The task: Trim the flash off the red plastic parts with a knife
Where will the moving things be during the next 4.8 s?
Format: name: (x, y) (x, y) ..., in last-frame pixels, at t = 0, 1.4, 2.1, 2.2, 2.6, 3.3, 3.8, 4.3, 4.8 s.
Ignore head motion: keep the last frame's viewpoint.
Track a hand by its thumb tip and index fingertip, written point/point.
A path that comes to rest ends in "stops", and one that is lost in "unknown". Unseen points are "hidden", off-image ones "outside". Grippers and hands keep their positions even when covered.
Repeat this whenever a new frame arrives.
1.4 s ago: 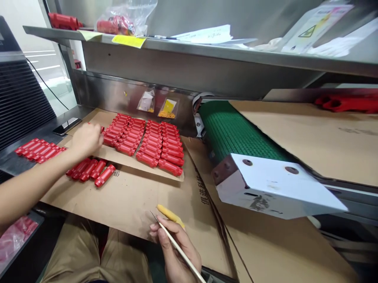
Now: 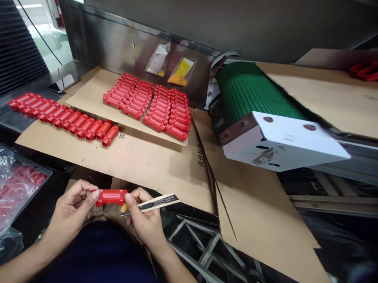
utility knife with cream handle: (152, 204) (154, 207) (140, 232) (140, 237) (145, 251) (147, 248) (147, 247) (153, 229) (138, 241)
red plastic tube part: (111, 197) (111, 202) (104, 191) (101, 191) (97, 191) (97, 193) (98, 192) (100, 192) (100, 196)
left hand: (99, 191)/(98, 193) (103, 198)/(115, 195) (103, 189)/(100, 175) (100, 185)/(97, 170) (95, 186)/(97, 173) (96, 187)/(99, 175) (97, 187)/(100, 174) (100, 189)/(97, 181) (105, 201)/(101, 194)
right hand: (125, 192)/(128, 205) (123, 198)/(126, 210) (110, 207)/(111, 212) (106, 216)/(106, 216) (115, 227)/(107, 215) (114, 225)/(104, 215) (112, 223)/(104, 216) (128, 200)/(126, 191) (112, 209)/(106, 201)

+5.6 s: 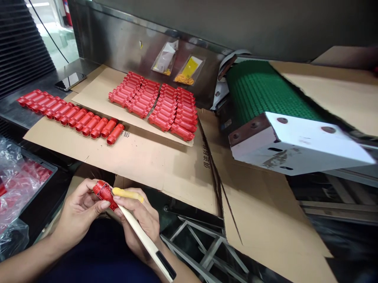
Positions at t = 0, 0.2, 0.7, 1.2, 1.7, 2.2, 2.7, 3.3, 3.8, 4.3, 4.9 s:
utility knife with cream handle: (145, 240) (145, 239) (149, 197) (151, 240) (152, 240) (153, 239) (152, 239) (155, 242) (157, 216) (154, 210) (146, 251)
red plastic tube part: (105, 194) (108, 197) (106, 195) (97, 192) (97, 193) (99, 193) (97, 194) (98, 193) (103, 195) (100, 191) (103, 190)
left hand: (112, 199)/(107, 195) (108, 197)/(105, 188) (91, 193)/(113, 184) (106, 192)/(102, 185) (105, 194)/(102, 187) (106, 194)/(103, 187) (103, 193)/(100, 186) (105, 192)/(100, 184) (107, 192)/(103, 174) (103, 189)/(99, 169) (100, 183)/(103, 171)
right hand: (119, 207)/(113, 200) (123, 206)/(118, 200) (120, 194)/(122, 204) (119, 214)/(114, 204) (119, 216)/(114, 206) (121, 214)/(116, 205) (122, 213)/(117, 206) (122, 213)/(117, 208) (124, 202)/(121, 198) (130, 190)/(126, 186) (113, 222)/(104, 214)

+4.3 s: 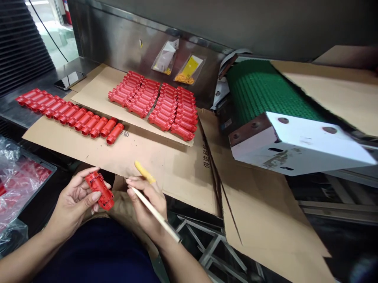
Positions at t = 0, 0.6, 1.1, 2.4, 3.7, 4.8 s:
utility knife with cream handle: (154, 211) (146, 252) (146, 231) (159, 225) (162, 219) (133, 247)
red plastic tube part: (100, 191) (103, 190) (105, 200) (108, 204) (106, 200) (101, 196)
left hand: (103, 189)/(99, 169) (100, 183)/(103, 171) (106, 198)/(101, 186) (107, 201)/(105, 186) (105, 196)/(103, 182) (107, 202)/(101, 190)
right hand: (130, 190)/(126, 186) (113, 222)/(103, 214) (115, 207)/(113, 194) (125, 203)/(119, 197) (126, 201)/(120, 197) (115, 208)/(107, 202)

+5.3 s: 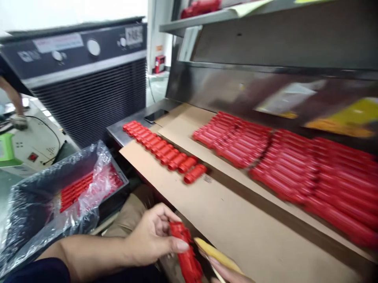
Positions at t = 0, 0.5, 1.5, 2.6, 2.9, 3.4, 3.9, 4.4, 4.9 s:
red plastic tube part: (185, 252) (178, 262) (165, 250) (199, 184) stops
red plastic tube part: (203, 139) (203, 139) (203, 139) (188, 142) (195, 241) (212, 259) (203, 251) (185, 249) (172, 254)
left hand: (190, 250)/(175, 222) (179, 246)/(184, 234) (178, 228)/(188, 229) (190, 150)/(192, 150) (197, 252)/(205, 247) (178, 168)/(173, 175) (176, 198)/(178, 189) (175, 228)/(168, 234) (186, 238)/(172, 238)

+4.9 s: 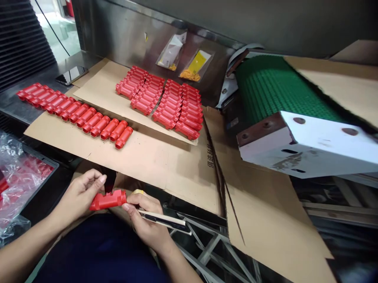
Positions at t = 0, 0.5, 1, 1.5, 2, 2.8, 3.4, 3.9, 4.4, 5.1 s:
utility knife with cream handle: (164, 221) (145, 200) (143, 221) (149, 245) (151, 245) (145, 253) (146, 239) (146, 241) (149, 239) (144, 243)
red plastic tube part: (109, 200) (110, 195) (100, 186) (102, 189) (102, 190) (104, 192) (107, 192) stops
left hand: (115, 184)/(107, 189) (112, 198)/(116, 185) (99, 177)/(98, 168) (104, 177)/(105, 170) (104, 180)/(104, 171) (108, 179)/(108, 175) (113, 196)/(109, 192) (114, 195)/(109, 191) (114, 194)/(109, 190) (116, 196)/(110, 194)
right hand: (124, 203)/(123, 212) (115, 196)/(119, 206) (113, 204)/(113, 204) (114, 220)/(109, 211) (117, 218)/(110, 213) (122, 206)/(114, 206) (119, 205)/(116, 198) (121, 205)/(115, 199) (121, 205)/(117, 199) (120, 205)/(115, 203)

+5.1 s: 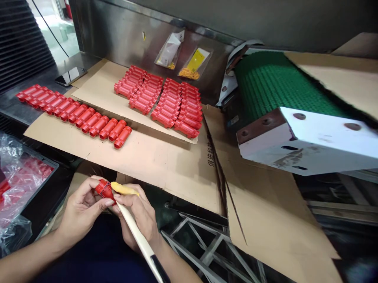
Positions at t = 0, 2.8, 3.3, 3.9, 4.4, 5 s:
utility knife with cream handle: (142, 242) hidden hidden (65, 156) (116, 189) (163, 237)
red plastic tube part: (105, 191) (59, 211) (21, 252) (30, 242) (87, 206) (97, 192)
gray plastic-lined bin of red parts: (20, 180) hidden hidden outside (25, 191) (25, 191)
left hand: (114, 195)/(108, 193) (74, 206)/(78, 187) (25, 228)/(34, 239) (27, 235)/(31, 227) (92, 211)/(99, 190) (100, 194)/(98, 184)

